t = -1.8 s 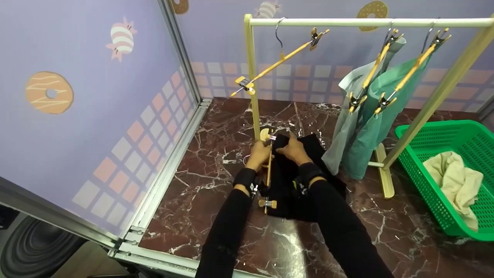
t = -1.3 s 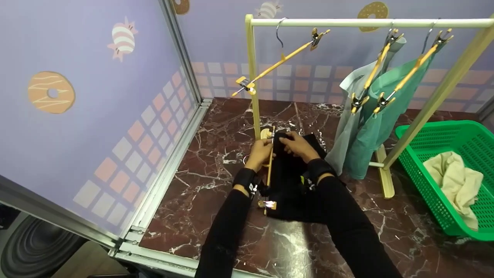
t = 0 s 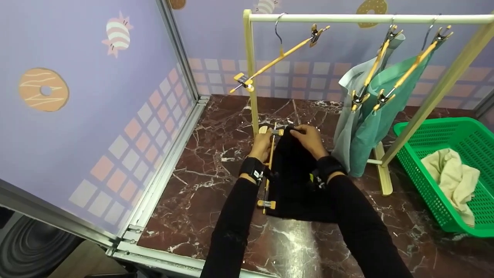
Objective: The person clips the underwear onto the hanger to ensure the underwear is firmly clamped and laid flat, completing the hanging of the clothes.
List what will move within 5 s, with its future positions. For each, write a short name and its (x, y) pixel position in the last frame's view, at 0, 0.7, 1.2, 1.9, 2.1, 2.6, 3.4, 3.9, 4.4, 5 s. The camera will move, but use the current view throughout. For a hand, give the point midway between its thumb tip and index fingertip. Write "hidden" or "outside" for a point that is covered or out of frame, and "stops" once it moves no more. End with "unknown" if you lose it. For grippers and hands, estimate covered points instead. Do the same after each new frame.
black underwear: (301, 176) (301, 175) (302, 175) (299, 175) (299, 175) (300, 174) (308, 169) stops
left hand: (268, 129) (269, 126) (270, 124) (272, 123) (272, 123) (275, 125) (267, 136) (249, 109) (255, 107) (254, 109)
right hand: (290, 127) (288, 128) (289, 129) (286, 117) (285, 114) (285, 120) (264, 180) (264, 180) (264, 180) (269, 173)

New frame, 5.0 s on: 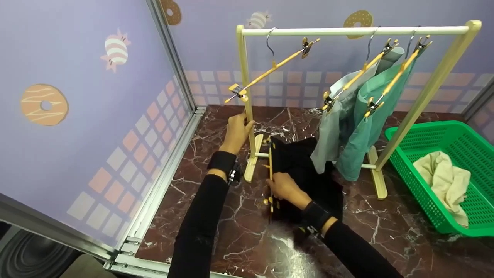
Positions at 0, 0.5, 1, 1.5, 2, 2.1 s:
black underwear: (306, 176) (303, 184) (285, 157) (298, 141) (305, 123) (304, 123)
wooden clip hanger: (271, 171) (281, 157) (295, 133) (310, 101) (328, 69) (329, 66)
right hand: (267, 181) (277, 165) (292, 145) (302, 118) (316, 71) (318, 67)

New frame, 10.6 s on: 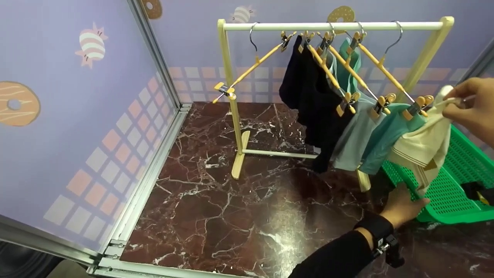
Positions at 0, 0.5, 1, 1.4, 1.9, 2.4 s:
cream underwear: (425, 145) (392, 155) (362, 168) (328, 181) (300, 194) (278, 182)
right hand: (447, 102) (424, 106) (377, 129) (344, 146) (298, 152) (299, 164)

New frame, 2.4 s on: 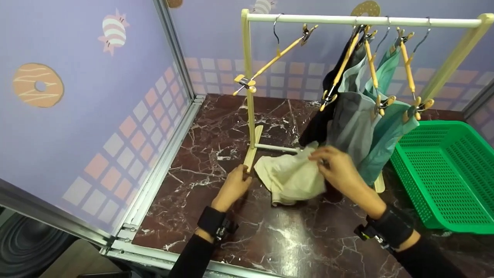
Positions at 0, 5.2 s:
cream underwear: (292, 178) (314, 185)
left hand: (248, 170) (293, 192)

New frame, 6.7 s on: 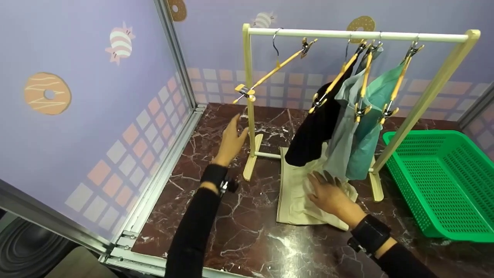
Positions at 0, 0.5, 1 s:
right hand: (306, 181) (297, 183) (270, 163)

